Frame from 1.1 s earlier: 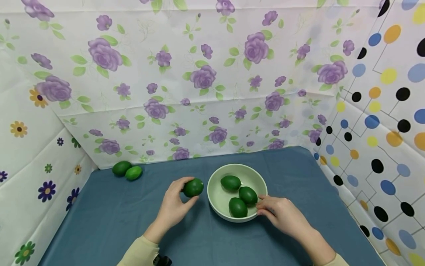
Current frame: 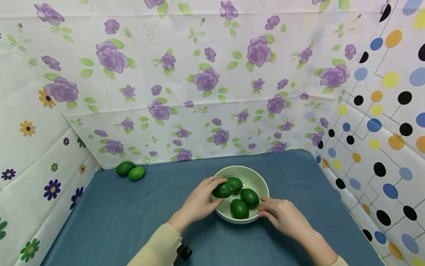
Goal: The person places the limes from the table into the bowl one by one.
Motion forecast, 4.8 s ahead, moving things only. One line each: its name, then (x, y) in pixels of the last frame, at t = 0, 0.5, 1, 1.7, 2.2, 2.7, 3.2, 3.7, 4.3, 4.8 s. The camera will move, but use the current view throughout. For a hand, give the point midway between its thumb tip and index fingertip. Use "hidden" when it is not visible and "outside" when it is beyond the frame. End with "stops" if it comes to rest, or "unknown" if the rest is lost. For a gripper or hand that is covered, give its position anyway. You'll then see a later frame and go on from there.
dark green lime: (222, 190) (224, 192) (225, 195) stops
left hand: (223, 188) (225, 191) (224, 193) (224, 195) (224, 197) (224, 197) (226, 197) (226, 197) (231, 197) (228, 191)

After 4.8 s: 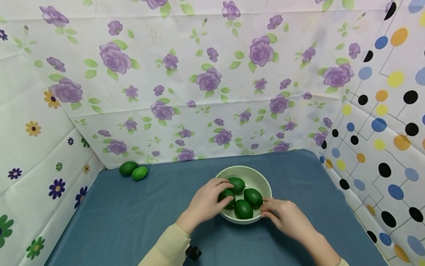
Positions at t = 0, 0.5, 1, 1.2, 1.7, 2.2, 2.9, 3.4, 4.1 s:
left hand: (230, 191) (201, 180) (161, 176) (152, 177) (143, 180) (140, 178) (138, 177) (142, 173) (145, 175)

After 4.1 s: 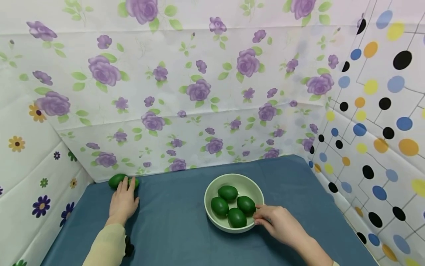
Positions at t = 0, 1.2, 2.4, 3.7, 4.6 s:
small bright green lime: (131, 184) (131, 191) (136, 188) (147, 187) (173, 186)
left hand: (136, 187) (133, 189) (139, 186) (149, 183) (176, 183)

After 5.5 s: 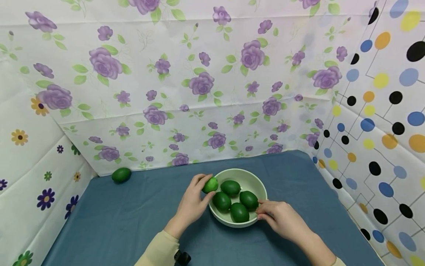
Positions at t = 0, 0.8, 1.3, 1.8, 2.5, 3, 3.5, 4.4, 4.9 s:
small bright green lime: (210, 185) (230, 191) (235, 193) stops
left hand: (212, 182) (230, 188) (235, 190) (236, 191) (234, 190) (225, 186) (201, 181) (142, 176) (124, 173)

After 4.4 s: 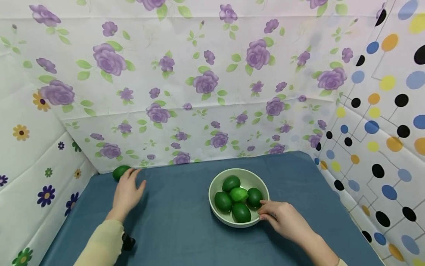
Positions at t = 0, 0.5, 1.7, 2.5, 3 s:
dark green lime: (122, 174) (124, 173) (126, 176) (128, 180) (164, 175)
left hand: (143, 174) (125, 171) (126, 174) (131, 177) (168, 173)

